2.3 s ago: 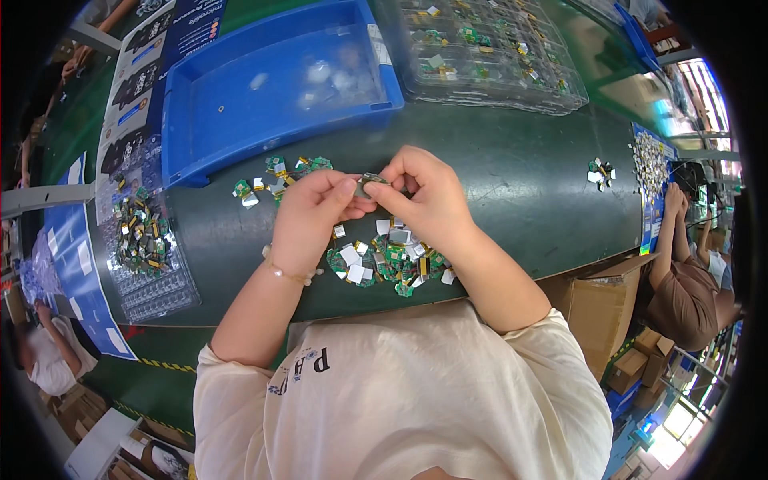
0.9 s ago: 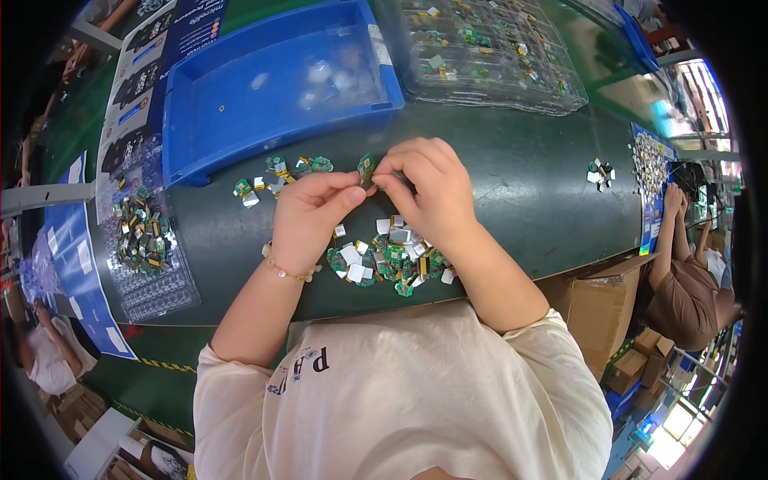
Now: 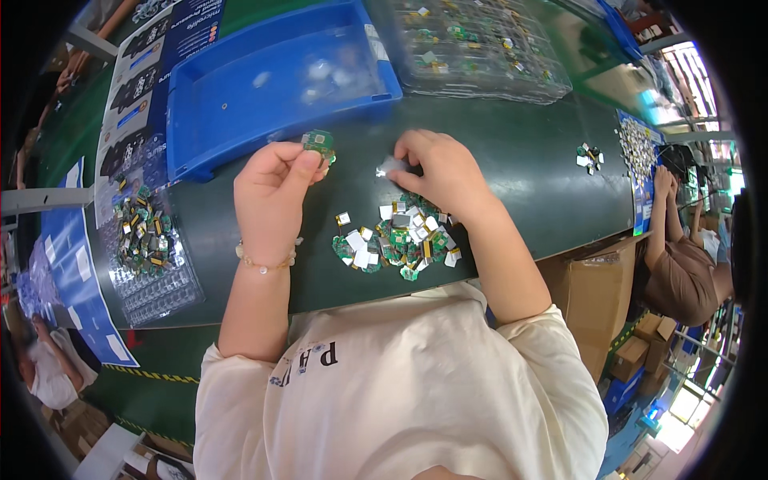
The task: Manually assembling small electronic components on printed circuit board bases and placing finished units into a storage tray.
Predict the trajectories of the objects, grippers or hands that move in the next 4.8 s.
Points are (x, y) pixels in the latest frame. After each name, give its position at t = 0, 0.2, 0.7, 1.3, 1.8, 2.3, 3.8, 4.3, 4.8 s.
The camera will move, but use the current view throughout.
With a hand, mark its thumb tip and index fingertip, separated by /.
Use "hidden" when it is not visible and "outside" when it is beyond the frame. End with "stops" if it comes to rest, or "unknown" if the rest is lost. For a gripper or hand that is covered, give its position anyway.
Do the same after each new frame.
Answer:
small green circuit board with display: (318, 144) (332, 154) (320, 159) hidden hidden hidden hidden hidden hidden
small white square piece: hidden hidden (357, 239) (366, 199) (343, 157) (346, 168) (355, 186) (349, 174) hidden
left hand: (310, 154)/(314, 153) (318, 159)/(320, 155) (277, 182)/(276, 165) (354, 191)/(367, 184) (321, 159)/(342, 150) (328, 170)/(348, 155) (345, 188)/(361, 175) (335, 171)/(340, 155) (338, 175)/(354, 168)
right hand: (399, 171)/(408, 158) (394, 195)/(397, 175) (358, 253)/(361, 234) (376, 205)/(373, 183) (357, 167)/(355, 144) (359, 177)/(356, 148) (377, 166)/(354, 159) (370, 165)/(369, 159) (366, 180)/(368, 176)

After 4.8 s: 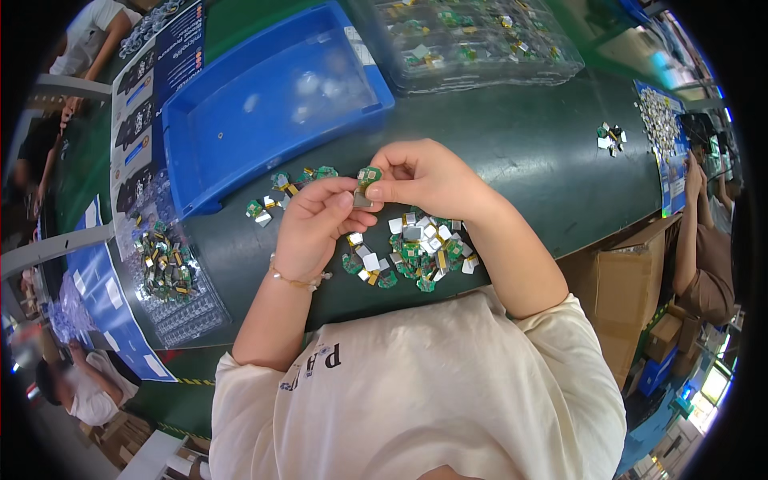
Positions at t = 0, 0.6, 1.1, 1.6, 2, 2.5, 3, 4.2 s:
small green circuit board with display: (367, 184) (361, 181) (361, 181) (358, 183) (357, 181) (351, 175) (344, 170) (331, 188)
left hand: (340, 194)/(357, 185) (330, 190)/(348, 178) (330, 188)/(349, 176) (331, 189)/(347, 177) (341, 197)/(349, 182) (339, 192)/(347, 177) (337, 193)/(342, 174) (315, 178)/(318, 181)
right hand: (370, 196)/(372, 191) (364, 191)/(374, 183) (364, 191)/(379, 179) (362, 193)/(379, 181) (362, 191)/(381, 180) (360, 187)/(360, 163) (366, 181)/(369, 169) (390, 200)/(397, 180)

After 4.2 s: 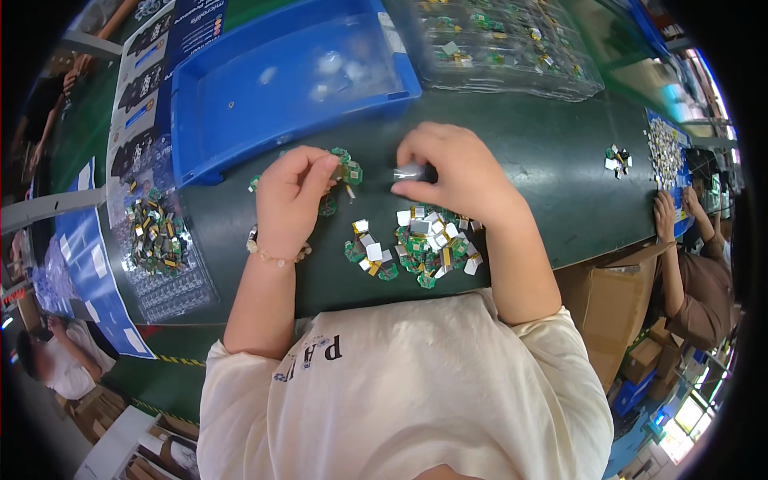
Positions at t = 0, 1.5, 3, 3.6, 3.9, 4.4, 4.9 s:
small white square piece: hidden (372, 172) (338, 155) (356, 184) (353, 193) (375, 187) hidden
left hand: (330, 159)/(331, 163) (355, 171)/(368, 150) (330, 158)/(341, 140) (340, 177)/(362, 168) (335, 176)/(364, 179) (366, 189)/(368, 165) (359, 182)/(369, 172)
right hand: (402, 191)/(413, 172) (376, 182)/(374, 158) (391, 131)/(398, 122) (396, 163)/(361, 145) (383, 189)/(379, 175) (387, 175)/(392, 168) (385, 184)/(390, 179)

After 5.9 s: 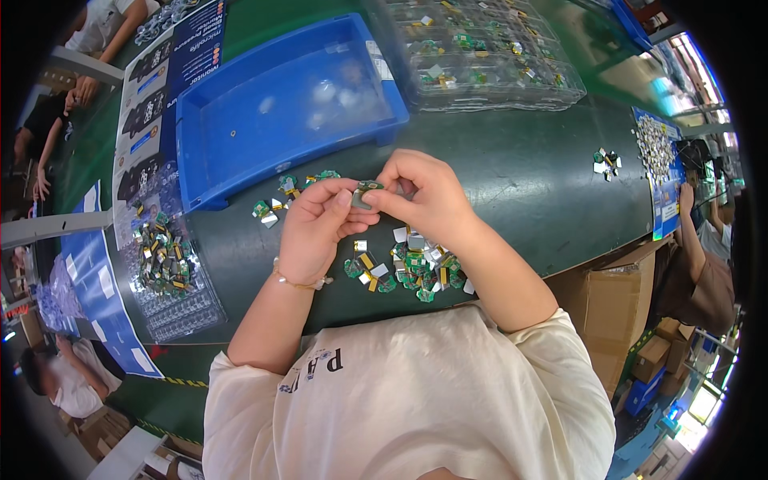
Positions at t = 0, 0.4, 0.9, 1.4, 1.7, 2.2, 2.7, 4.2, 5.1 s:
small green circuit board with display: (366, 192) (366, 194) (369, 190) (369, 183) (361, 184) (361, 183) (362, 184) (350, 176) (345, 180)
left hand: (342, 192)/(357, 187) (342, 193)/(358, 191) (356, 206)/(361, 197) (348, 196)/(360, 189) (341, 192)/(351, 175) (338, 194)/(350, 178) (343, 202)/(349, 185) (331, 194)/(345, 178) (341, 198)/(339, 167)
right hand: (369, 197)/(390, 192) (370, 195)/(390, 192) (370, 196)/(391, 189) (372, 199)/(381, 177) (370, 201)/(381, 176) (371, 199)/(385, 182) (370, 203)/(385, 185) (375, 203)/(367, 184) (378, 198)/(366, 183)

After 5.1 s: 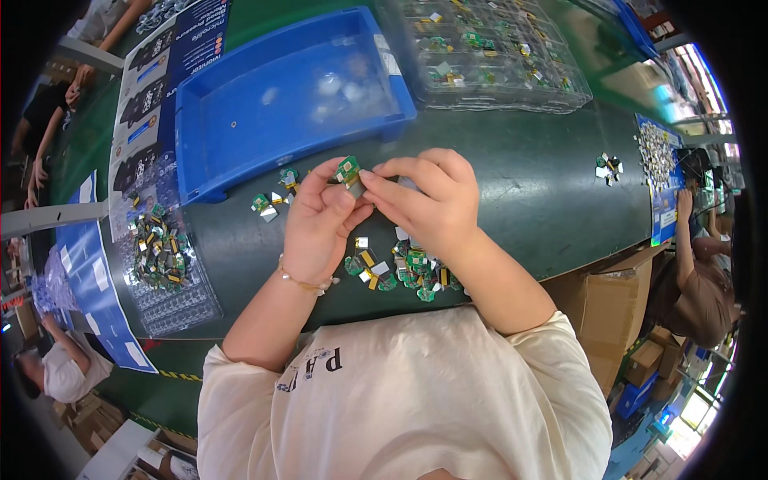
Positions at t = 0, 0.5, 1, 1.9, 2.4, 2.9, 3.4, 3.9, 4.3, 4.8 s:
small green circuit board with display: (349, 175) (351, 175) (347, 164) (361, 197) (359, 199) hidden hidden hidden hidden hidden
small green circuit board with display: hidden hidden hidden hidden hidden hidden hidden (366, 226) (358, 162) (355, 157)
small white square piece: hidden hidden hidden hidden hidden hidden hidden hidden (381, 172) (362, 188)
left hand: (344, 194)/(343, 162) (343, 193)/(344, 159) (331, 182)/(339, 159) (348, 197)/(350, 187) (319, 184)/(329, 165) (357, 209)/(369, 198) (338, 207)/(355, 191) (328, 251)/(335, 254) (363, 199)/(379, 176) (345, 191)/(358, 173)
right hand: (382, 195)/(371, 179) (376, 199)/(372, 185) (400, 179)/(400, 177) (430, 260)/(417, 203) (415, 311)/(387, 264) (393, 295)/(370, 267) (386, 261)/(382, 241) (379, 232)/(387, 222) (386, 182)/(397, 180) (369, 199)/(377, 190)

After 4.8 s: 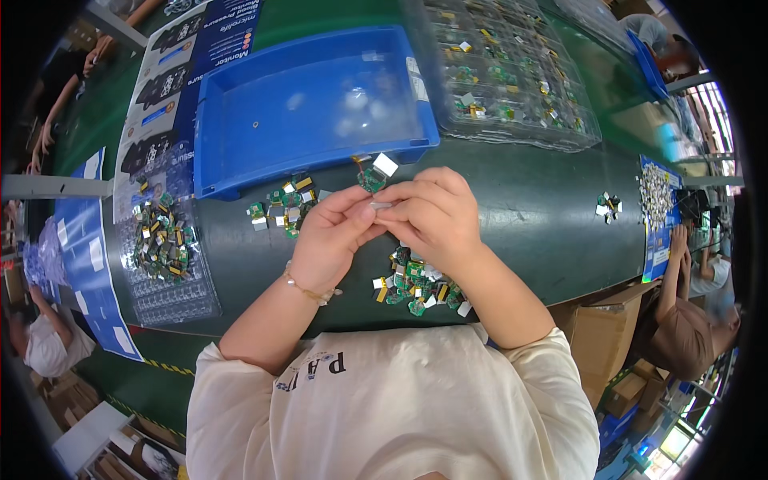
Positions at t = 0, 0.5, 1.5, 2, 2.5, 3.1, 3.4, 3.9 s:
small green circuit board with display: (376, 175) (340, 157) (385, 205) (388, 197) (392, 212) (392, 212) (386, 206) (384, 201)
small white square piece: (379, 206) (352, 186) (376, 218) (378, 211) (378, 213) hidden hidden hidden
left hand: (362, 207)/(376, 191) (340, 190)/(350, 168) (378, 218)/(378, 193) (367, 211)/(374, 192) (364, 207)/(375, 187) (369, 213)/(383, 193) (361, 205)/(377, 192) (359, 200)/(381, 193)
right hand: (385, 217)/(394, 211) (403, 213)/(384, 177) (408, 206)/(396, 199) (399, 207)/(394, 197) (397, 226)/(404, 219) (395, 221)/(404, 210) (390, 216)/(402, 210) (388, 208)/(404, 208)

